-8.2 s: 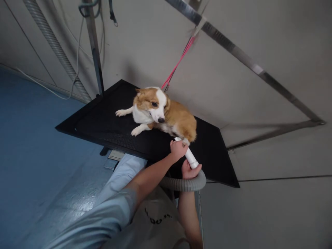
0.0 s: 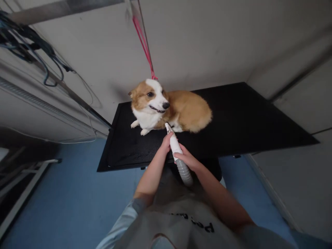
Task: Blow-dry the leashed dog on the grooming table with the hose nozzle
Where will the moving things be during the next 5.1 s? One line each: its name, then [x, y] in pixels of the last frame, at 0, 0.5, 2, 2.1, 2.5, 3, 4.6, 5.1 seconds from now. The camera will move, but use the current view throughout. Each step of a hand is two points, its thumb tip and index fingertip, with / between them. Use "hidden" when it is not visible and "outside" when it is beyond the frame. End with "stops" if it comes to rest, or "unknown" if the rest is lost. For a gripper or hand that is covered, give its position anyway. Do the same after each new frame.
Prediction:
white dryer nozzle on grey hose: [174, 143] [171, 145] [164, 156] [160, 164] [220, 142] [217, 167] [149, 135] [170, 132]
left hand: [173, 130]/[175, 135] [149, 129]/[147, 128] [161, 145]/[162, 147] [154, 145]/[155, 147] [148, 150]/[147, 147] [150, 150]/[148, 148] [153, 147]/[150, 143] [154, 125]/[146, 120]
right hand: [174, 150]/[174, 143] [174, 154]/[176, 142] [151, 175]/[145, 173] [146, 178]/[141, 175] [206, 144]/[210, 142] [214, 187]/[223, 172] [154, 136]/[156, 127] [173, 141]/[180, 129]

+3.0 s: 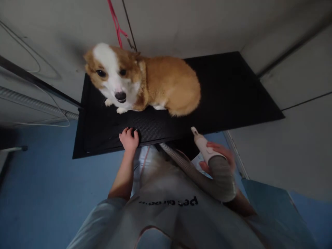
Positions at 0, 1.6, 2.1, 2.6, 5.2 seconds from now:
white dryer nozzle on grey hose: [203, 146] [130, 114] [156, 110] [151, 112] [143, 138]
left hand: [134, 131]/[133, 128] [138, 127]/[134, 123] [138, 102]/[127, 95] [139, 103]/[131, 103] unknown
right hand: [199, 164]/[209, 150] [136, 115]/[138, 104] [159, 120]/[167, 107] [142, 130]/[149, 116] [136, 163]/[132, 163]

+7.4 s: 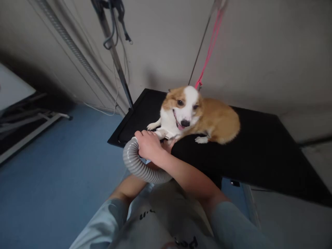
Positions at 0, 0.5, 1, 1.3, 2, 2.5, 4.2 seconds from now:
white dryer nozzle on grey hose: [155, 138] [169, 152] [166, 165] [168, 162] [174, 164] [172, 158] [183, 153]
right hand: [140, 147]/[137, 141] [158, 169]/[154, 160] [157, 186]/[153, 183] [157, 185]/[153, 184] [168, 179]/[163, 177] [169, 170]/[163, 167] [177, 169]/[188, 155]

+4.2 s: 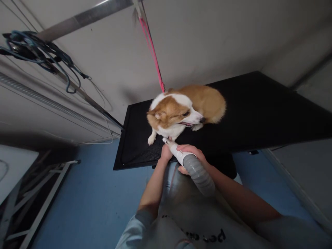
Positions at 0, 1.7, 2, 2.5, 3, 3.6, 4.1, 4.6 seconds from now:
white dryer nozzle on grey hose: [176, 151] hidden [196, 163] [194, 163] [206, 144] [209, 147] [197, 159] [175, 164]
left hand: [177, 147]/[175, 143] [161, 155]/[156, 156] [153, 159]/[148, 159] [156, 158]/[152, 159] [159, 162]/[155, 161] [161, 160]/[156, 161] [162, 160]/[156, 162] [156, 158]/[151, 160]

